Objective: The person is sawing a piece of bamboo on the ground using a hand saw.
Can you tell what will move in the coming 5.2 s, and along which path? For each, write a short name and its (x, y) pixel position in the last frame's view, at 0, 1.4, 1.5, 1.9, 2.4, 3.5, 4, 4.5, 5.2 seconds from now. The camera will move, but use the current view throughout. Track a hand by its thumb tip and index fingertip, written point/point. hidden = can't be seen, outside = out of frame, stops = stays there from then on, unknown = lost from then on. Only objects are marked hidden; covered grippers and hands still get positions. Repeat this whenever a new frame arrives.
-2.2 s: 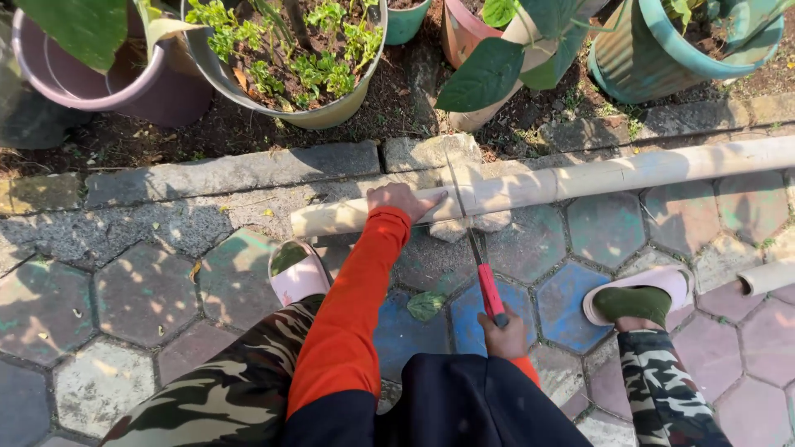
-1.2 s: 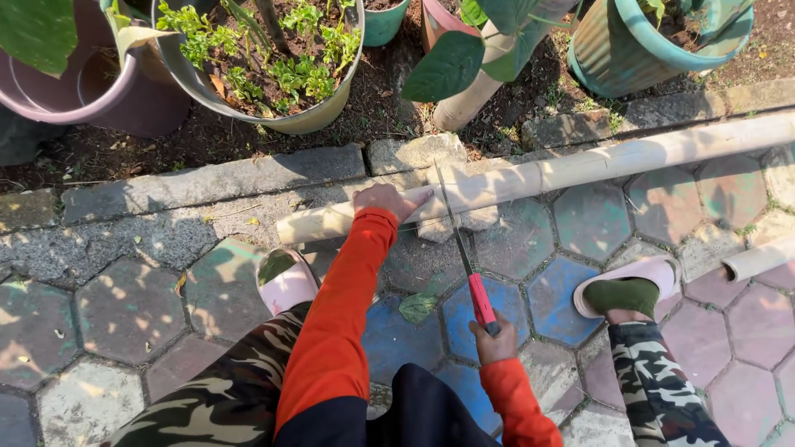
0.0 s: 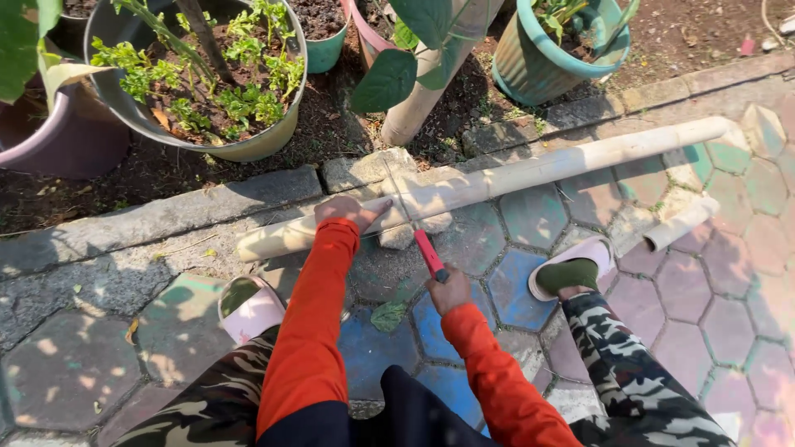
hand saw with red handle: (414, 223) (412, 206) (414, 207) (417, 204) (426, 218) (422, 208) (418, 200) (417, 194) (425, 218)
left hand: (391, 201)/(355, 220) (346, 210)/(314, 209) (337, 215)/(306, 219) (344, 221)/(313, 227) (346, 214)/(315, 227) (346, 225)/(313, 229) (344, 223)/(312, 225) (346, 219)/(316, 229) (345, 216)/(316, 228)
right hand: (430, 281)/(438, 274) (424, 263)/(427, 265) (428, 268)/(435, 274) (430, 261)/(434, 261) (440, 274)/(445, 276) (435, 262)/(440, 267) (432, 254)/(437, 256) (431, 247)/(434, 253) (441, 272)/(443, 277)

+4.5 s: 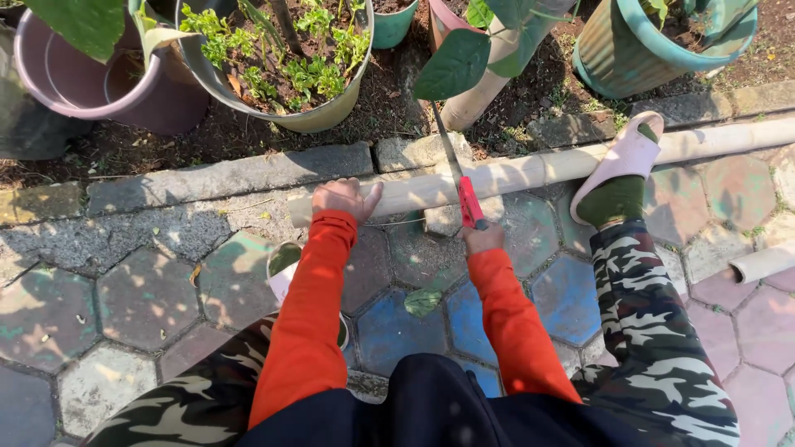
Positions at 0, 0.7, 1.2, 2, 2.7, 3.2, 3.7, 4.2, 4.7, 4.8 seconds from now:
hand saw with red handle: (460, 173) (464, 200) (463, 173) (468, 196) (477, 222) (480, 220) (469, 199) (461, 154) (464, 169) (469, 184)
right hand: (466, 231)/(467, 238) (472, 258)/(473, 264) (468, 233)/(472, 237) (475, 254)/(481, 257) (485, 285)/(486, 282) (486, 281)/(491, 286) (474, 258)/(477, 261) (468, 226)/(466, 233) (467, 225)/(470, 232) (471, 250)/(475, 253)

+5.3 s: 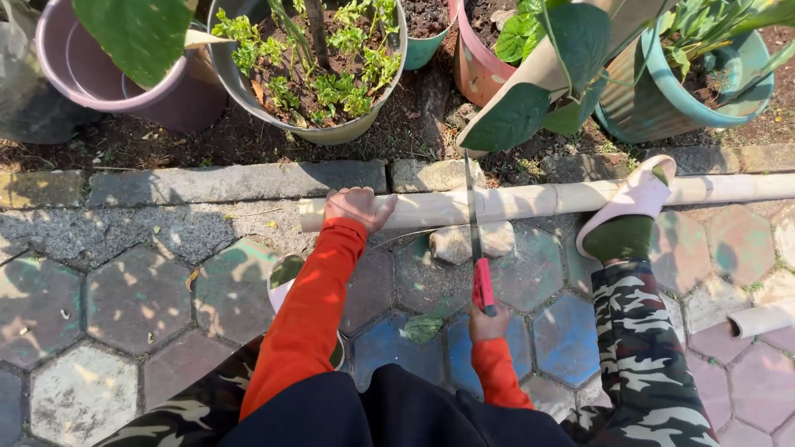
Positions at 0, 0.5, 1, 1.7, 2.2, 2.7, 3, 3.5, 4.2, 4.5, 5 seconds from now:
hand saw with red handle: (477, 247) (478, 231) (474, 200) (489, 243) (484, 232) (478, 196) (479, 214) (475, 213) (477, 213) (471, 173) (471, 183)
right hand: (471, 300)/(473, 304) (473, 285)/(476, 290) (472, 260)/(475, 265) (495, 309)/(496, 310) (492, 300)/(492, 307) (479, 257)/(485, 260) (484, 280)/(490, 278) (481, 278)/(486, 278) (478, 277)/(482, 283) (471, 232)/(473, 238) (469, 242)/(474, 249)

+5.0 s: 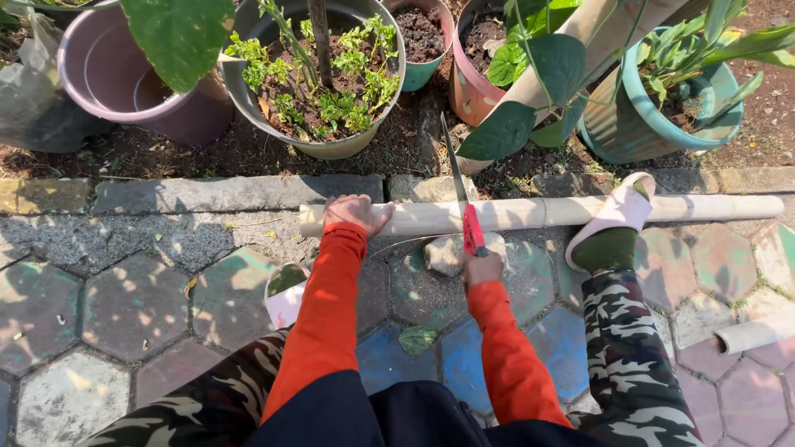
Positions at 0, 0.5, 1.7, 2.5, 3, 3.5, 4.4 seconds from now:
hand saw with red handle: (465, 199) (471, 220) (465, 195) (460, 186) (462, 187) (460, 183) (465, 190)
right hand: (463, 256)/(467, 262) (466, 282)/(468, 287) (468, 249)/(474, 255) (466, 241)/(468, 245) (469, 242)/(472, 247) (474, 263)/(474, 267) (473, 253)/(478, 259)

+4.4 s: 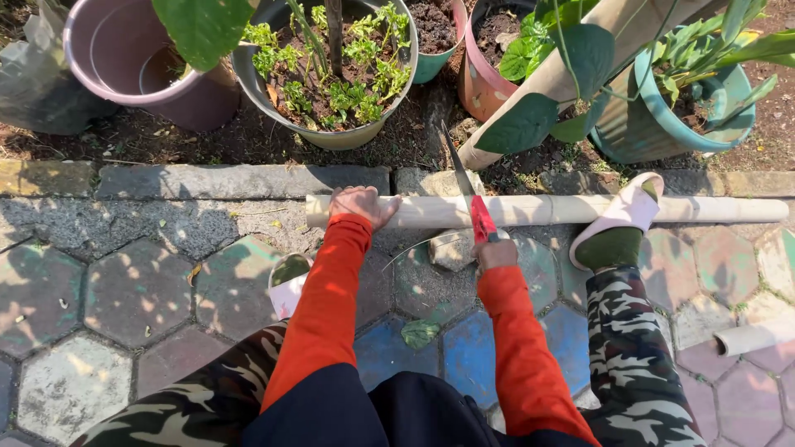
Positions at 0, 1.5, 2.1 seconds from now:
hand saw with red handle: (471, 190) (473, 229) (474, 214)
right hand: (477, 254)/(481, 261) (476, 287)/(479, 293) (469, 273)/(472, 278)

